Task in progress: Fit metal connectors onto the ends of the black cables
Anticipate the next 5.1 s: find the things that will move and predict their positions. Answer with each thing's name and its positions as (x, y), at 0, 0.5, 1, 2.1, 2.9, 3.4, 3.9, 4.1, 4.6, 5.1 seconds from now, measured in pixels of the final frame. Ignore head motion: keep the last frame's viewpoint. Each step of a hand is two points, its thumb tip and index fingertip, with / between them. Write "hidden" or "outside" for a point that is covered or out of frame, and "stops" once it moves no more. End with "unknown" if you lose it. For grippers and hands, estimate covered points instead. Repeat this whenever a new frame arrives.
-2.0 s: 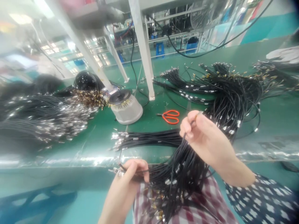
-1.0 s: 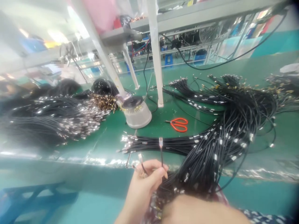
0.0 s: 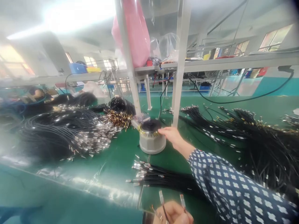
handful of black cables with metal connectors: hidden hidden (165, 218) outside outside outside (173, 218) (174, 218) (173, 223) (173, 221)
black cable with metal connector: hidden hidden (184, 211) outside outside (200, 221) outside outside (194, 222) (191, 217)
small piece of yellow tape: (158, 133) (158, 132) (161, 140) (205, 222) (203, 221) (199, 219) (194, 218) (194, 220) (194, 219) (189, 213)
right hand: (159, 130)/(159, 129) (159, 129)/(160, 128) (162, 146)/(162, 144) (208, 223)/outside (205, 221)/outside (204, 222)/outside (204, 207)/(200, 215) (198, 222)/(199, 223) (198, 213)/outside (192, 208)/outside

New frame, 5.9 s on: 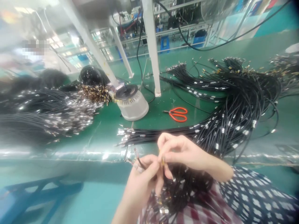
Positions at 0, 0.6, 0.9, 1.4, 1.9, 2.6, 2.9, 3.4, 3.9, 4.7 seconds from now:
handful of black cables with metal connectors: (142, 164) (148, 170) (151, 174) (140, 174) (148, 171) (137, 151) (136, 148) (146, 162) (145, 161) (142, 155)
black cable with metal connector: (163, 166) (157, 161) (170, 153) hidden hidden hidden hidden hidden hidden hidden
black cable with metal connector: hidden hidden hidden (167, 138) (163, 171) (171, 142) (177, 143) (158, 154) (155, 156) (160, 152)
left hand: (160, 159)/(164, 170) (171, 163)/(175, 167) (154, 152)/(160, 157) (160, 162)/(162, 157) (120, 156)/(155, 140) (145, 145)/(128, 132) (145, 142)/(127, 129) (129, 142)/(133, 128) (124, 149)/(149, 134) (162, 149)/(163, 153)
right hand: (163, 162)/(162, 168) (157, 146)/(161, 153) (166, 150)/(174, 157) (171, 122)/(174, 128) (153, 171)/(155, 171) (170, 147)/(174, 155) (175, 145)/(182, 156) (161, 152)/(164, 157) (156, 159)/(156, 161) (176, 117)/(176, 113)

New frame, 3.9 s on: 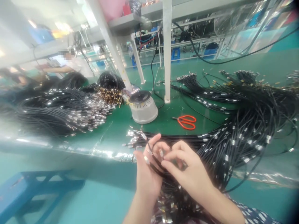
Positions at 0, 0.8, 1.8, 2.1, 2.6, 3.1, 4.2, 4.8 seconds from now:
red-handled scissors: (185, 122) (183, 121) (265, 192) (268, 200) (269, 201) (241, 157) (189, 122) (189, 122)
handful of black cables with metal connectors: (155, 161) (151, 155) (192, 187) (196, 201) (196, 205) (163, 170) (156, 157) (158, 160)
black cable with metal connector: (163, 159) (168, 155) (207, 184) (207, 189) (209, 191) (190, 187) hidden hidden
left hand: (137, 146)/(159, 137) (171, 152)/(171, 156) (201, 186)/(211, 193) (205, 193)/(216, 200) (204, 195)/(219, 199) (190, 172)/(192, 177) (178, 163)/(174, 153) (182, 169)/(181, 160)
right hand: (164, 161)/(164, 163) (183, 124)/(184, 120) (255, 194)/(265, 190) (256, 194)/(277, 198) (250, 194)/(284, 200) (220, 165)/(240, 172) (174, 132)/(169, 132) (163, 154)/(155, 157)

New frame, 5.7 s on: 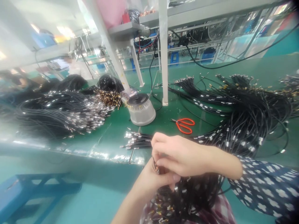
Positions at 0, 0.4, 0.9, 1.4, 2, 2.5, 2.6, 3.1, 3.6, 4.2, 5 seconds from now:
handful of black cables with metal connectors: (156, 167) (148, 158) (148, 169) (148, 172) (147, 172) (147, 173) (147, 172) (146, 170) (143, 165) (144, 170) (145, 172)
black cable with metal connector: hidden (168, 153) (172, 165) (175, 168) (175, 168) (175, 168) (175, 168) (173, 167) (165, 167) (166, 164) (167, 167)
small piece of yellow tape: hidden hidden (180, 152) (180, 166) (178, 166) (177, 165) (177, 164) (174, 165) (166, 162) (167, 162) (168, 165)
left hand: (181, 177)/(174, 166) (170, 158)/(169, 154) (174, 166)/(174, 166) (176, 170)/(173, 163) (175, 172)/(175, 162) (175, 171)/(175, 161) (175, 172)/(174, 161) (173, 168)/(171, 164) (163, 159)/(166, 160) (167, 166)/(161, 151) (171, 170)/(166, 153)
right hand: (160, 162)/(160, 165) (171, 144)/(174, 148) (181, 148)/(183, 148) (180, 169)/(184, 157) (179, 166)/(190, 153) (179, 167)/(195, 156) (179, 165)/(195, 155) (180, 166)/(188, 159) (169, 159)/(170, 160) (170, 162)/(169, 166) (168, 165)/(172, 169)

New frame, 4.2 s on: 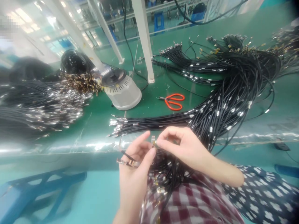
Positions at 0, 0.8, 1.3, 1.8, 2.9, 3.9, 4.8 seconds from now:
left hand: (155, 148)/(148, 134) (159, 152)/(152, 136) (160, 153)/(153, 136) (159, 153)/(154, 136) (155, 147)/(157, 138) (154, 149)/(157, 139) (157, 148)/(154, 153)

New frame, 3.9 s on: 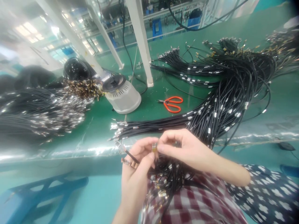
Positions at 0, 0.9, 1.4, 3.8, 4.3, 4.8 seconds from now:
handful of black cables with metal connectors: (132, 158) (131, 158) (129, 155) (128, 163) (140, 165) (148, 154)
black cable with metal connector: (154, 153) (153, 151) (152, 148) (141, 148) hidden hidden
small piece of yellow tape: (155, 151) (153, 148) (152, 145) (138, 145) hidden hidden
left hand: (154, 151)/(156, 142) (156, 150)/(153, 156) (157, 149)/(153, 151) (144, 148)/(151, 141) (154, 158)/(169, 175) (165, 146)/(167, 150)
right hand: (158, 147)/(159, 154) (152, 147)/(155, 152) (152, 144)/(155, 148) unknown

